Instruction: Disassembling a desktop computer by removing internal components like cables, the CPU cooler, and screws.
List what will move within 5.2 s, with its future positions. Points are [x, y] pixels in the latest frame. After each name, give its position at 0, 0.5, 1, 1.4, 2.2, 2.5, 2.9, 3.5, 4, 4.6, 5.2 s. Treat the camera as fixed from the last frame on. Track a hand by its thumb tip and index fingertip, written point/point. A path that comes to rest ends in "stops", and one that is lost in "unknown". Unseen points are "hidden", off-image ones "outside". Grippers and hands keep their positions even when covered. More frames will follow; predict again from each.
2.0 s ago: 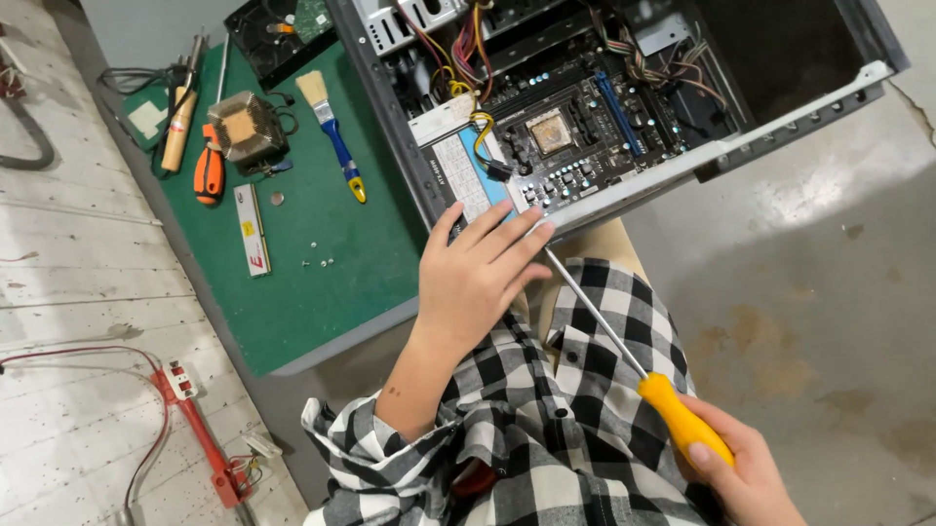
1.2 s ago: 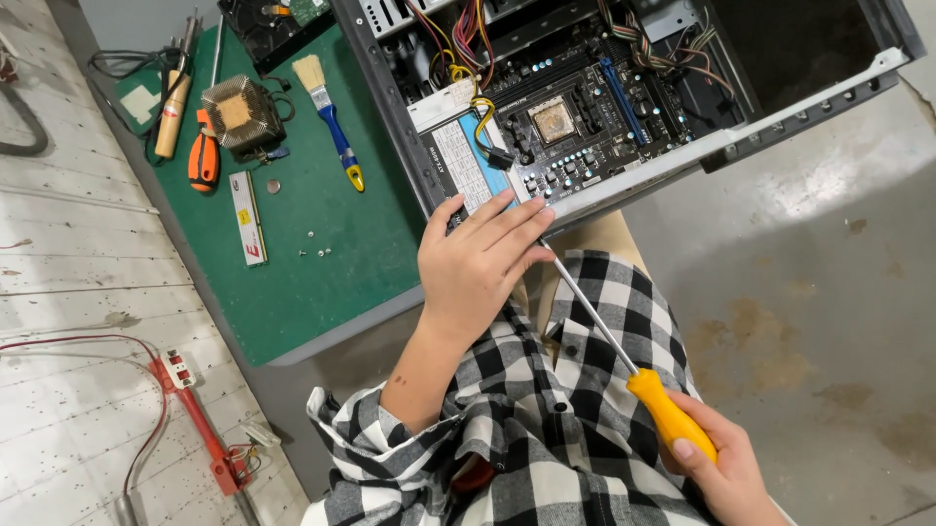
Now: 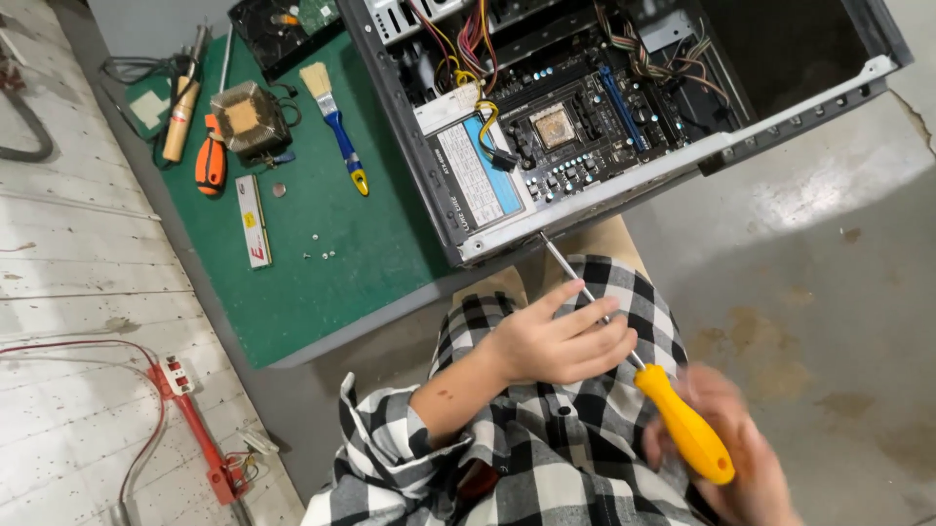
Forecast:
yellow-handled screwdriver: [651, 378] [632, 376] [630, 380] [639, 375] [635, 330] [649, 332] [633, 339] [636, 334] [650, 330] [634, 333] [643, 335]
open desktop computer case: [622, 92] [622, 92] [622, 92] [618, 62] [612, 41] [613, 49] stops
small silver screw: [543, 235] [543, 226] [542, 228] [543, 226] [551, 185] [555, 173] [553, 176] stops
left hand: [629, 335]/[629, 337] [595, 329]/[585, 297] [593, 293]/[606, 295] [530, 235]/[523, 205] [531, 183]/[532, 162] [532, 177]/[532, 159] [532, 180]/[534, 158] [530, 180]/[531, 161] [643, 294]/[648, 288] [581, 248]/[576, 224] [540, 199]/[558, 189]
right hand: [684, 431]/[695, 392] [649, 440]/[661, 408] [698, 434]/[638, 388] [692, 414]/[640, 402] [636, 382]/[657, 345] [692, 371]/[642, 346] [657, 375]/[623, 357] [646, 394]/[654, 349] [679, 380]/[685, 368] [649, 403]/[654, 374] [657, 401]/[672, 358]

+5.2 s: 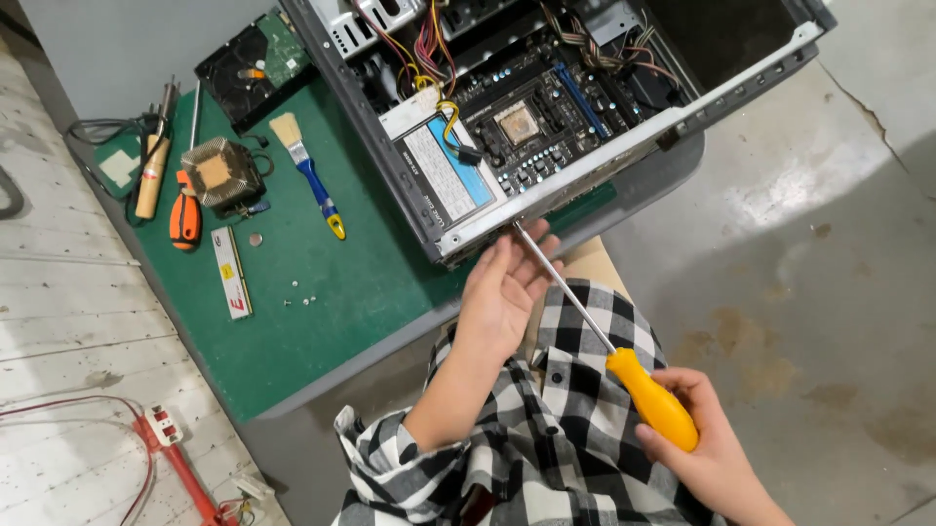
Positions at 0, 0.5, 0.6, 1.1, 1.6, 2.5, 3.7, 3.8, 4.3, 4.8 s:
yellow-handled screwdriver: [622, 361] [628, 374] [642, 384] [609, 365] [599, 366] [568, 374] [579, 383] [572, 381] [576, 378] [598, 361]
small silver screw: [516, 224] [521, 234] [518, 260] [274, 287] [294, 292] stops
left hand: [508, 239]/[526, 228] [514, 234]/[520, 234] [508, 255]/[522, 257] [278, 291]/[280, 281] [290, 297]/[293, 290] [477, 276]/[478, 254] [501, 318]/[494, 294] [429, 283]/[414, 259] [424, 194]/[363, 151] [430, 258]/[394, 237]
right hand: [640, 428]/[652, 382] [659, 420]/[647, 389] [674, 425]/[659, 397] [644, 394]/[622, 377] [630, 395]/[614, 376] [598, 410]/[589, 382] [591, 426]/[594, 386] [585, 425]/[576, 413] [600, 419]/[582, 402] [627, 374]/[617, 363]

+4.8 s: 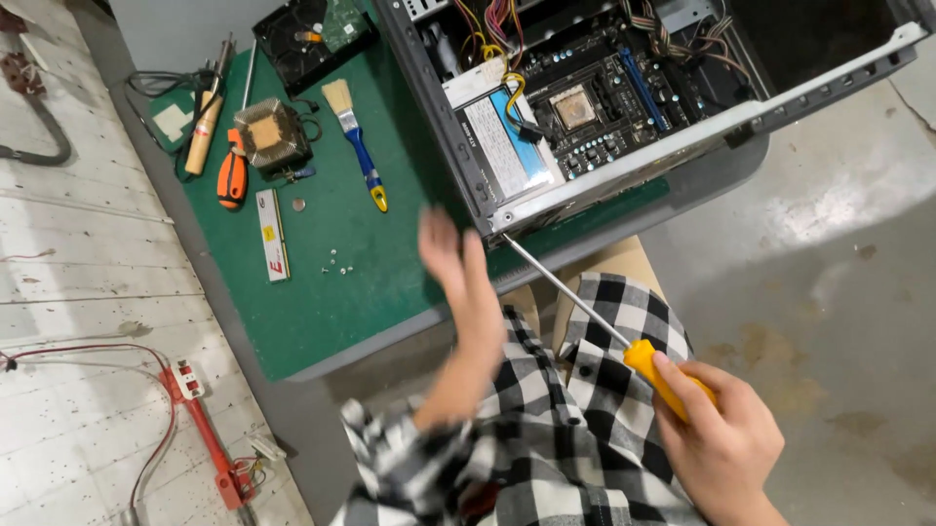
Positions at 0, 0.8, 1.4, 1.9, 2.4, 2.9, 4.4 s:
yellow-handled screwdriver: [639, 355] [612, 372] [608, 369] [608, 376] [638, 348] [627, 347] [589, 344]
small silver screw: [505, 235] [502, 239] [499, 231] [495, 241] [404, 263] [331, 281] [336, 278]
left hand: [481, 234]/[441, 211] [553, 292]/[566, 275] [513, 252]/[515, 240] [496, 244]/[510, 236] [349, 282]/[356, 288] [331, 285]/[333, 281] [501, 261]/[501, 253]
right hand: [668, 371]/[661, 359] [638, 436]/[644, 389] [642, 429]/[607, 403] [628, 429]/[624, 392] [654, 398]/[651, 369] [643, 392]/[642, 366] [606, 386]/[609, 359]

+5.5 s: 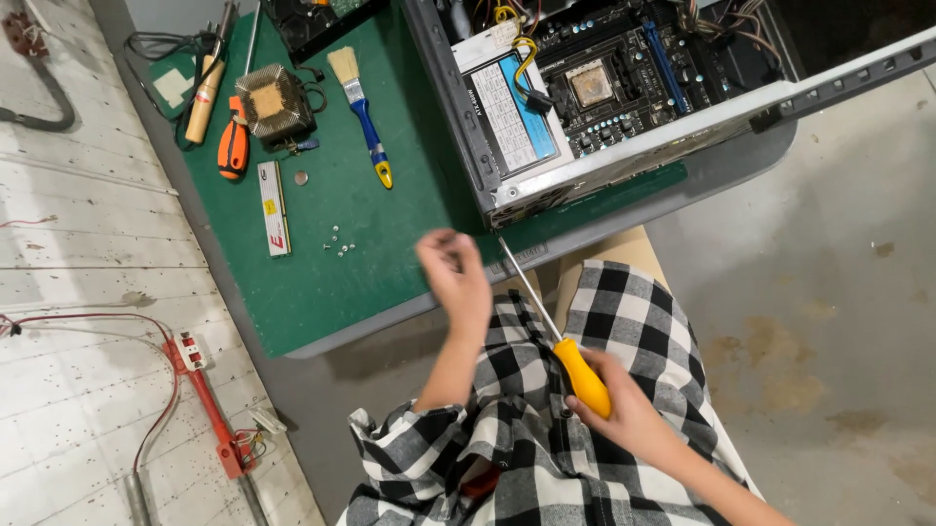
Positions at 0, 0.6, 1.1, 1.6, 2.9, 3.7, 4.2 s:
yellow-handled screwdriver: [566, 348] [560, 351] [572, 345] [572, 345] [594, 354] [606, 354] [605, 352]
left hand: [465, 237]/[450, 228] [507, 244]/[486, 237] [505, 247]/[495, 237] [500, 243]/[497, 237] [496, 234]/[497, 235] stops
right hand: [568, 400]/[576, 373] [563, 400]/[570, 382] [577, 394]/[572, 372] [587, 375]/[568, 369] [605, 392]/[608, 364] [617, 391]/[618, 364] [616, 389]/[618, 361]

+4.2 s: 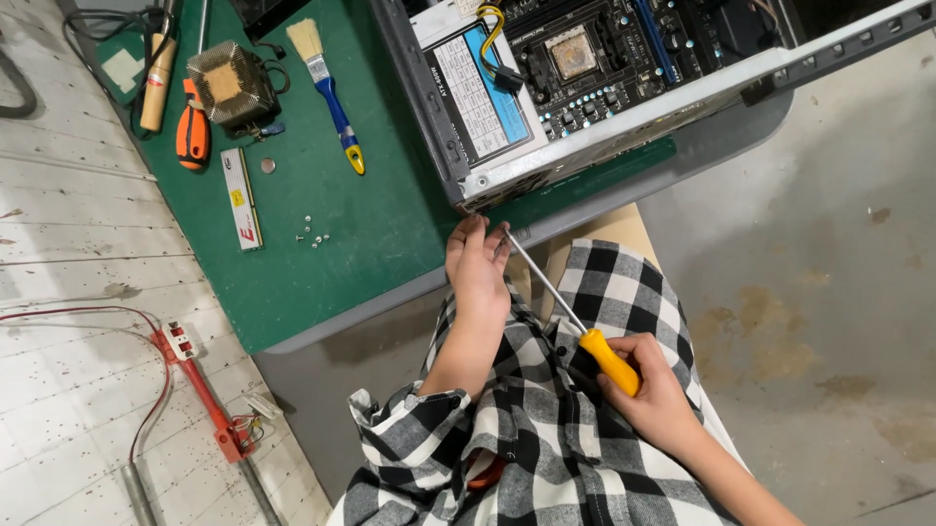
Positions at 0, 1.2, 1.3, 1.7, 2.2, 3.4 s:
yellow-handled screwdriver: [592, 340] [591, 336] [591, 335] [592, 337] [583, 336] [625, 329]
small silver screw: [477, 215] [473, 215] [473, 218] [400, 244] hidden hidden
left hand: [480, 222]/[474, 222] [471, 217]/[484, 220] [471, 222]/[484, 222] [396, 254]/[406, 252] [319, 230]/[320, 248] [307, 216]/[311, 212]
right hand: [603, 378]/[606, 349] [602, 374]/[603, 345] [602, 373]/[603, 345] [604, 373]/[606, 345] [597, 373]/[599, 343] [631, 356]/[634, 340]

